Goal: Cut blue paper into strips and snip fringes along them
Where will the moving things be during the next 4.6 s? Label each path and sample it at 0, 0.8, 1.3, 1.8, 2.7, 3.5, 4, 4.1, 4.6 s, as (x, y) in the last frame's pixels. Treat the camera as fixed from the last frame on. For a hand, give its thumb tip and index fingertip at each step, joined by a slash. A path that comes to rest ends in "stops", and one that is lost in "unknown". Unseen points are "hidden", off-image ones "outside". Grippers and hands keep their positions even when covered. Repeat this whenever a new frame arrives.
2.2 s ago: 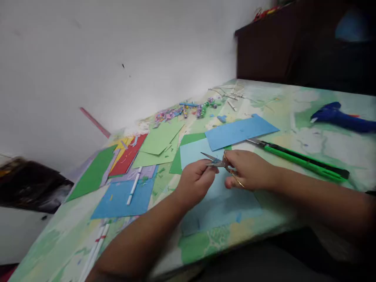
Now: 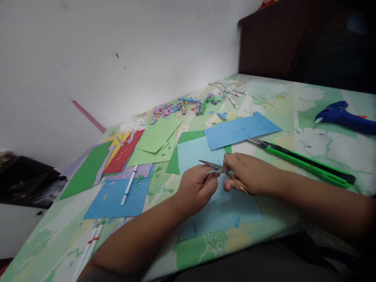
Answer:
small fringed blue paper strip: (216, 168) (211, 163) (211, 161) (210, 162) (211, 161) (212, 156) stops
left hand: (214, 174)/(221, 182) (210, 168)/(216, 176) (210, 166)/(213, 175) (210, 167)/(216, 173) (210, 167)/(215, 174) (213, 159)/(214, 168) (213, 163)/(213, 173) (212, 164)/(212, 174) (212, 164)/(216, 171)
right hand: (218, 189)/(225, 173) (220, 189)/(229, 174) (221, 186)/(231, 176) (219, 185)/(229, 176) (219, 183)/(230, 170) (223, 177)/(232, 176) (224, 181)/(233, 176) (222, 180)/(231, 174) (220, 180)/(229, 175)

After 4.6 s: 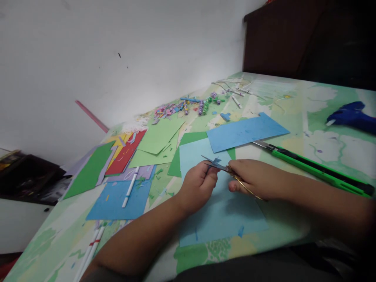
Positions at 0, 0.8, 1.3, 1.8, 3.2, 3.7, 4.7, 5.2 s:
small fringed blue paper strip: (215, 162) (215, 162) (210, 160) (213, 161) (215, 165) (212, 165) (216, 167) (205, 158)
left hand: (215, 169)/(219, 176) (214, 168)/(217, 174) (210, 163)/(211, 176) (213, 168)/(217, 171) (213, 170)/(216, 178) (212, 171)/(210, 185) (217, 172)/(217, 178) (208, 163)/(211, 168)

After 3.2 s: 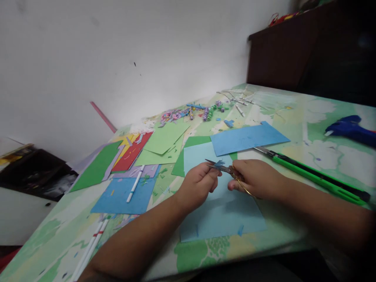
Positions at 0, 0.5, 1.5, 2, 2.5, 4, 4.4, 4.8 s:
small fringed blue paper strip: (219, 164) (215, 164) (220, 166) (209, 158) (216, 164) (220, 169) (217, 162) (216, 164)
left hand: (216, 169)/(219, 177) (215, 170)/(213, 183) (220, 171)/(220, 177) (212, 163)/(214, 167) (215, 170)/(217, 178) (220, 173)/(219, 179) (216, 168)/(219, 173) (215, 169)/(218, 176)

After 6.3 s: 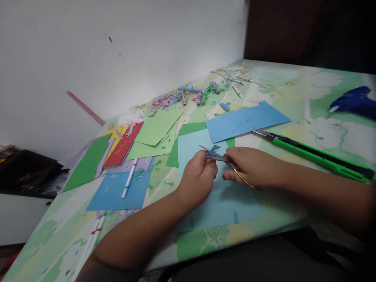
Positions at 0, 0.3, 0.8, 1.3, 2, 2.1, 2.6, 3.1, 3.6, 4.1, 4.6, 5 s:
gold-handled scissors: (227, 160) (226, 161) (227, 160) (227, 160) (228, 158) (228, 158) (228, 161) (227, 160) (228, 159) (228, 155) (233, 153) (233, 157)
small fringed blue paper strip: (213, 151) (214, 152) (215, 153) (216, 158) (212, 153) (210, 150) (213, 154) (215, 151) (217, 154) (204, 142) (197, 139) (209, 148)
left hand: (211, 161)/(213, 168) (211, 161)/(211, 168) (212, 160)/(215, 166) (218, 161)/(216, 167) (211, 162)/(212, 165) (212, 157)/(210, 162) (212, 160)/(214, 168) (213, 160)/(218, 164) (216, 161)/(218, 166) (208, 146)/(211, 150) (205, 145)/(204, 146) (213, 153)/(214, 159)
right hand: (221, 174)/(231, 168) (221, 176)/(231, 169) (221, 175)/(230, 168) (221, 176)/(230, 164) (224, 175)/(232, 165) (224, 175)/(233, 166) (223, 175)/(231, 170) (220, 172)/(229, 167) (220, 175)/(230, 165) (224, 169)/(233, 165) (227, 163)/(241, 162) (226, 168)/(239, 167)

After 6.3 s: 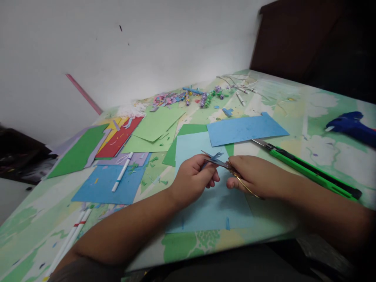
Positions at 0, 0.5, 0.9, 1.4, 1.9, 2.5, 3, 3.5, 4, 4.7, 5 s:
gold-handled scissors: (229, 167) (230, 168) (229, 167) (228, 163) (227, 165) (227, 165) (227, 164) (228, 163) (228, 165) (239, 149) (237, 153)
small fringed blue paper strip: (215, 157) (215, 165) (216, 165) (214, 153) (212, 158) (211, 159) (212, 158) (216, 160) (215, 163) (198, 138) (199, 138)
left hand: (217, 163)/(216, 173) (222, 169)/(216, 174) (216, 172)/(214, 175) (214, 157)/(213, 164) (210, 163)/(212, 170) (212, 165)/(213, 171) (214, 162)/(213, 169) (216, 165)/(214, 169) (216, 171)/(211, 173) (202, 142)/(197, 147) (202, 141)/(199, 143)
right hand: (221, 182)/(230, 175) (222, 183)/(232, 173) (222, 185)/(233, 172) (223, 178)/(231, 173) (221, 181)/(233, 175) (220, 178)/(230, 175) (221, 177)/(231, 174) (221, 179)/(232, 168) (222, 180)/(233, 170) (233, 161)/(237, 155) (232, 163)/(233, 160)

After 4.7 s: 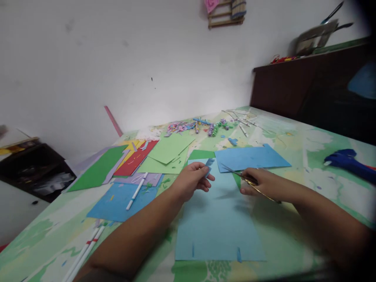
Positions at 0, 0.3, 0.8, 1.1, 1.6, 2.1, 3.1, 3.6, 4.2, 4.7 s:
gold-handled scissors: (244, 176) (243, 180) (234, 190) (234, 191) (234, 190) (233, 189) (234, 186) (233, 189) stops
small fringed blue paper strip: (209, 164) (210, 164) (223, 181) (223, 181) (224, 180) (225, 179) (220, 171) (223, 180) stops
left hand: (212, 167)/(208, 172) (212, 167)/(209, 168) (222, 183)/(222, 186) (225, 186)/(224, 190) (224, 186)/(224, 192) (224, 186)/(223, 189) (220, 177)/(219, 181) (223, 182)/(222, 189) (227, 188)/(221, 192) (225, 189)/(220, 191)
right hand: (240, 188)/(243, 182) (239, 188)/(240, 187) (232, 209)/(234, 198) (231, 213)/(233, 198) (231, 213)/(235, 200) (229, 205)/(235, 198) (230, 206)/(236, 196) (229, 208)/(236, 201) (228, 211)/(237, 200) (228, 209)/(239, 199)

